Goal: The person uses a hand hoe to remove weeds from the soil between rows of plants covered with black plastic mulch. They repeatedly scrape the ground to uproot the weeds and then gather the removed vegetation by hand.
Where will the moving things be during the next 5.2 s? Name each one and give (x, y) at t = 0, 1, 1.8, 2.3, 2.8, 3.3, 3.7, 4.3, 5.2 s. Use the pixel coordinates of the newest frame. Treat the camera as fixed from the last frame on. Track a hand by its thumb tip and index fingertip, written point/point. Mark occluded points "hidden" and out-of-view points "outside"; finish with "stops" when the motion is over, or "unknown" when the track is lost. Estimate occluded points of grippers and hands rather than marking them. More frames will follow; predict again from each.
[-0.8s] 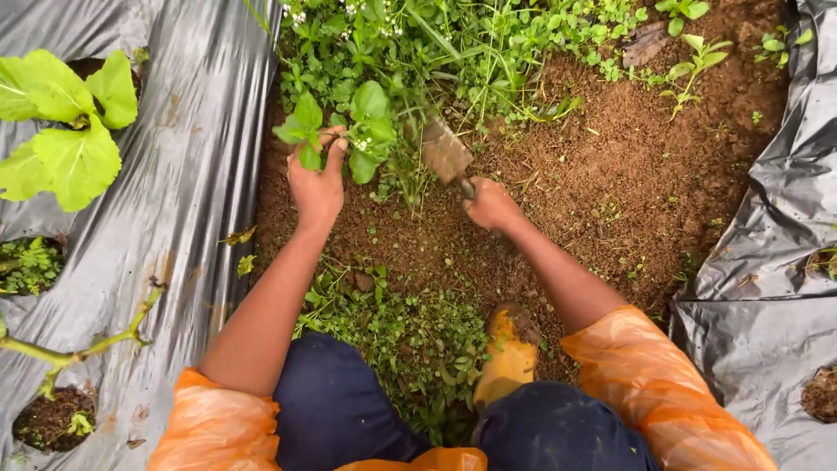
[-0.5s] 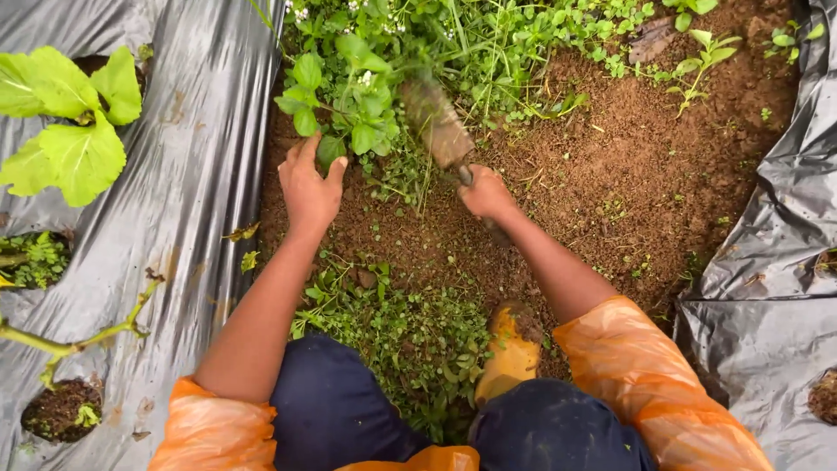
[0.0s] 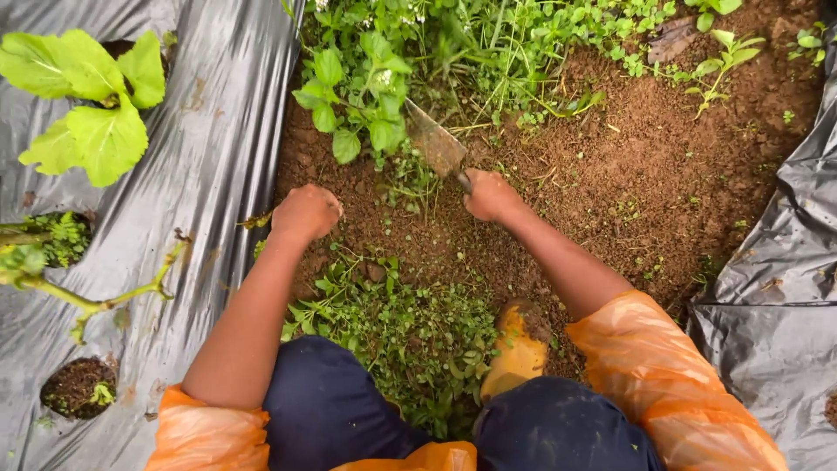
hand hoe with flat metal blade: (439, 145) (430, 143) (436, 93) (450, 101) (470, 134) (477, 162) (462, 216) (444, 170) (413, 283)
broad-leaved weed plant: (353, 97) (362, 160) (335, 288) stops
left hand: (334, 210)/(335, 208) (255, 171)/(247, 156) (255, 171)/(244, 152) stops
right hand: (467, 205)/(466, 197) (475, 185)/(469, 181) (469, 173)/(469, 164) (480, 177)/(478, 169) (497, 204)/(495, 205) (523, 226)/(519, 216) (515, 260)/(507, 256) (473, 237)/(472, 225) (484, 298)/(475, 298)

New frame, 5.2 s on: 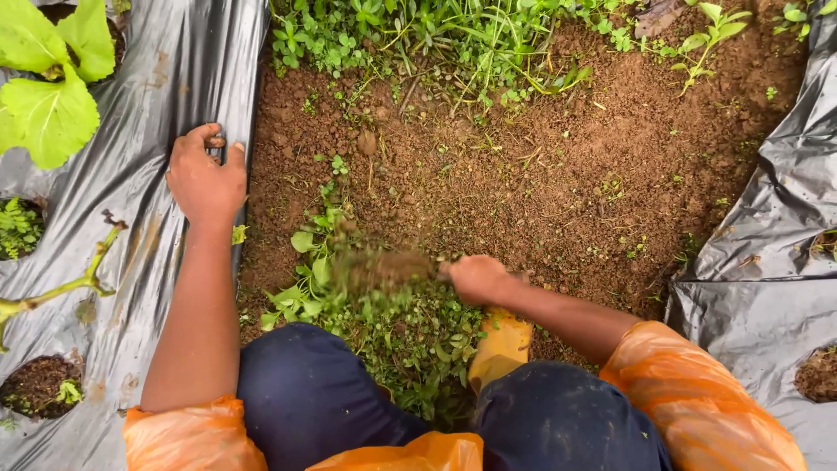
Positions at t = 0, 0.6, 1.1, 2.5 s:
hand hoe with flat metal blade: (396, 268) (387, 259) (404, 250) (478, 225)
right hand: (469, 282)/(460, 282) (449, 276)/(443, 277) (467, 269)/(459, 263) (522, 260)/(517, 256)

